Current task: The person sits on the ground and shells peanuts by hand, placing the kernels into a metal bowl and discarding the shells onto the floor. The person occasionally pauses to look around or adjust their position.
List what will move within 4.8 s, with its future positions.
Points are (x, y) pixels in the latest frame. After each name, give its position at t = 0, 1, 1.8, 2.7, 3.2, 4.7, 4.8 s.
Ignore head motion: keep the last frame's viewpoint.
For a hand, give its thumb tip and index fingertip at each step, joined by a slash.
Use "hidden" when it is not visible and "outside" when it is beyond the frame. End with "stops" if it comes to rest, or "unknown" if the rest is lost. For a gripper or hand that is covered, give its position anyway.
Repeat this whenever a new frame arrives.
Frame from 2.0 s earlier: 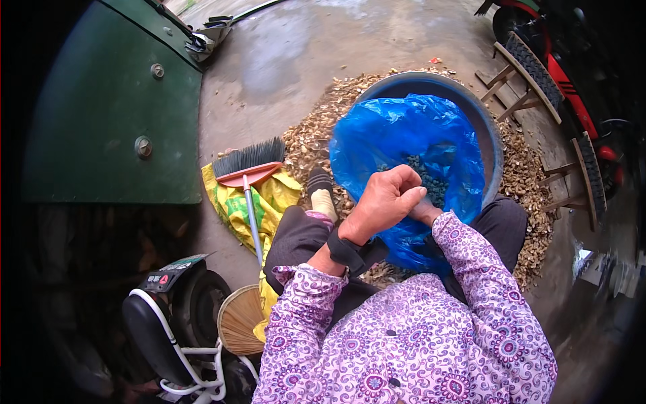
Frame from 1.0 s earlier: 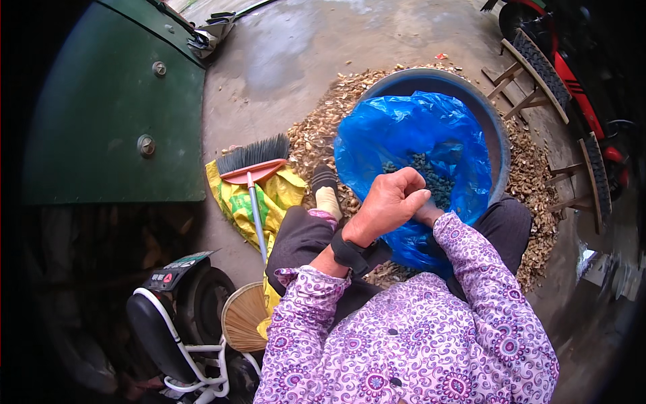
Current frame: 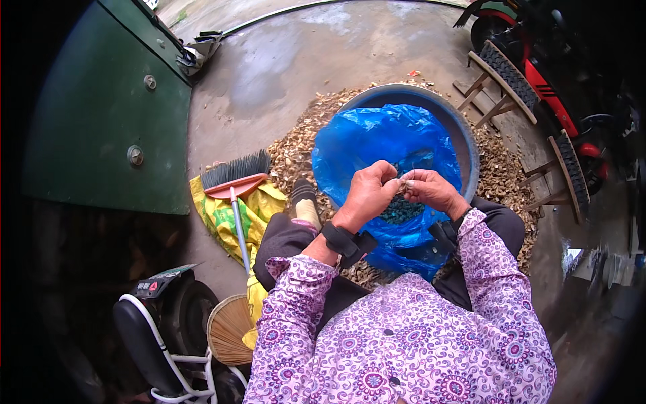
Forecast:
blue plastic bag: (389, 151) (389, 151) (389, 151) (389, 151) (384, 198) (450, 196) (456, 195)
small peanut pod: (404, 185) (424, 180) (418, 180) hidden hidden hidden hidden
left hand: (398, 181)/(396, 178) (418, 175)/(418, 175) (414, 176)/(414, 176) (354, 150)/(341, 141) (350, 201)/(351, 191) (411, 204)/(420, 197) (421, 212)/(424, 201)
right hand: (408, 182)/(402, 183) (432, 174)/(423, 178) (423, 177)/(422, 184) (440, 167)/(450, 148) (420, 230)/(416, 225) (438, 207)/(433, 201) (431, 226)/(426, 221)

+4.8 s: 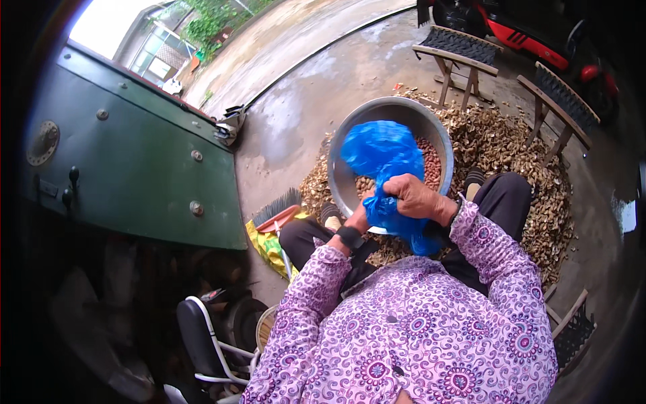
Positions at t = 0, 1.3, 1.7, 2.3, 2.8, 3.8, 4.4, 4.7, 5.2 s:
blue plastic bag: (386, 167) (247, 258) (266, 272) (258, 275) stops
large metal bowl of peanuts: (391, 164) (391, 164) (393, 165) (390, 164) (389, 149) (359, 172) (353, 172) stops
left hand: (391, 195)/(395, 186) (244, 275)/(236, 270) (259, 281)/(259, 279) (256, 244)/(256, 240) (329, 208)/(335, 210) (322, 215)/(324, 217) (322, 213)/(323, 210) (319, 210)/(321, 209) (317, 207)/(322, 206)
right hand: (389, 201)/(384, 198) (434, 177)/(434, 177) (422, 219)/(426, 228) (425, 200)/(419, 213) (437, 163)/(427, 177) (406, 180)/(403, 194) (400, 232)/(407, 239) (393, 232)/(399, 240) (388, 239)/(395, 245)

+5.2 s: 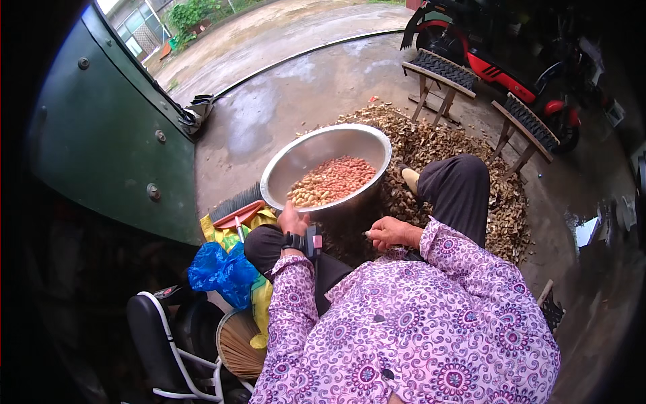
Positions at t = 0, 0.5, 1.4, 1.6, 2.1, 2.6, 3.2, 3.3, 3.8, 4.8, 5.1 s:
large metal bowl of peanuts: (326, 172) (327, 171) (329, 178) (331, 179) (369, 169) (380, 179) (388, 171) (387, 171) (383, 177) stops
left hand: (290, 199)/(293, 200) (290, 198)/(294, 200) (299, 213)/(305, 217) (306, 217)/(309, 219) (338, 215)/(340, 209) (356, 231)/(356, 236) (335, 179)/(340, 180) (325, 173)/(329, 174) (347, 160)/(348, 161) (372, 205)/(369, 201) (375, 206)/(374, 200)
right hand: (368, 233)/(373, 241) (377, 227)/(380, 236) (384, 166)/(380, 174) (380, 179)/(378, 178) (425, 191)/(422, 183) (436, 191)/(445, 187) (438, 129)/(434, 125) (437, 118)/(430, 116) (408, 163)/(409, 159) (409, 180)/(410, 177) (409, 180)/(411, 177)

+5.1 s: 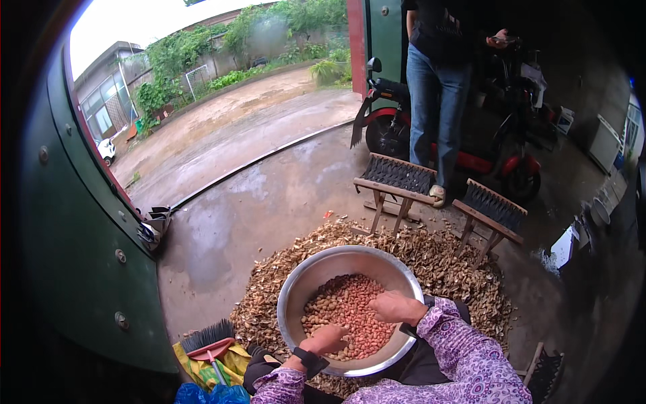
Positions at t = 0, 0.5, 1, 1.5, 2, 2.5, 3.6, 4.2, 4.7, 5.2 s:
left hand: (347, 343)/(345, 336) (345, 343)/(346, 336) (344, 343)/(343, 337) (342, 343)/(340, 338) (343, 343)/(339, 338) (339, 339)/(342, 335) (327, 338)/(326, 334) (321, 326)/(319, 319) (345, 322)/(343, 312) (360, 310)/(357, 311)
right hand: (378, 316)/(379, 311) (379, 315)/(379, 311) (379, 316)/(377, 312) (378, 318)/(375, 312) (377, 318)/(375, 313) (384, 315)/(385, 307) (363, 334)/(358, 329) (358, 339)/(355, 335) (350, 305)/(353, 310) (355, 294)/(358, 298)

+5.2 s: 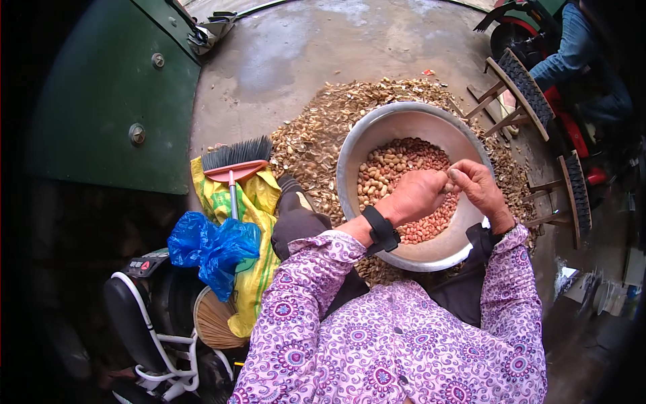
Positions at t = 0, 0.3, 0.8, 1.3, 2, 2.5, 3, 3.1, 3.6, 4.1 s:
peanut pod: hidden hidden hidden (441, 185) (431, 173) (410, 164) (405, 163) (404, 164) (352, 144) (312, 154)
left hand: (446, 193)/(440, 191) (434, 229)/(435, 228) (409, 222)/(401, 220) (441, 193)/(438, 190) (430, 178)/(432, 179) (412, 165)/(414, 171) (405, 163)/(408, 168) (402, 162)/(404, 168) (345, 141)/(356, 144) (298, 150)/(316, 153)
right hand: (453, 173)/(450, 178) (432, 187)/(430, 180) (457, 179)/(452, 176) (445, 167)/(440, 172) (475, 156)/(458, 153) (565, 192)/(549, 185) (574, 206)/(559, 195) (574, 206)/(559, 195) (573, 196)/(558, 183) (553, 165)/(533, 156)

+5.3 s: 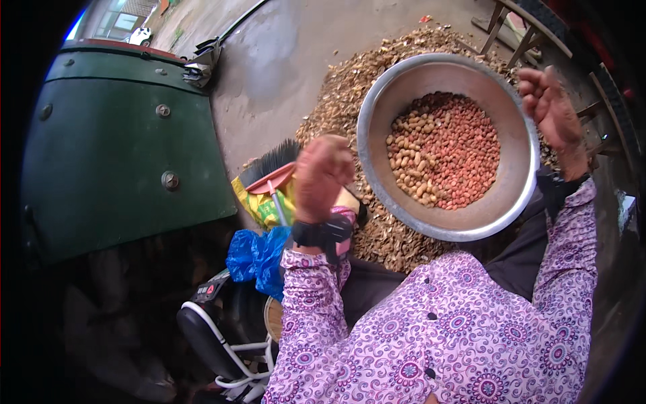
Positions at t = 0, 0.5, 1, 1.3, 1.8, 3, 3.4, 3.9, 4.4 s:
peanut pod: (335, 142) (451, 146) (462, 143) (461, 144) (462, 129) (457, 140) (457, 134) (439, 123) (453, 140)
left hand: (321, 145)/(342, 142) (452, 155)/(459, 149) (466, 144)/(470, 147) (468, 146)/(472, 145) (466, 133)/(457, 128) (456, 143)/(455, 143) (446, 130)/(452, 128) (432, 122)/(438, 120) (443, 129)/(447, 137)
right hand: (550, 70)/(524, 73) (460, 133)/(446, 147) (468, 150)/(432, 132) (461, 153)/(434, 148) (491, 107)/(463, 121) (460, 128)/(461, 144) (467, 118)/(464, 137) (490, 105)/(483, 113) (467, 123)/(465, 148)

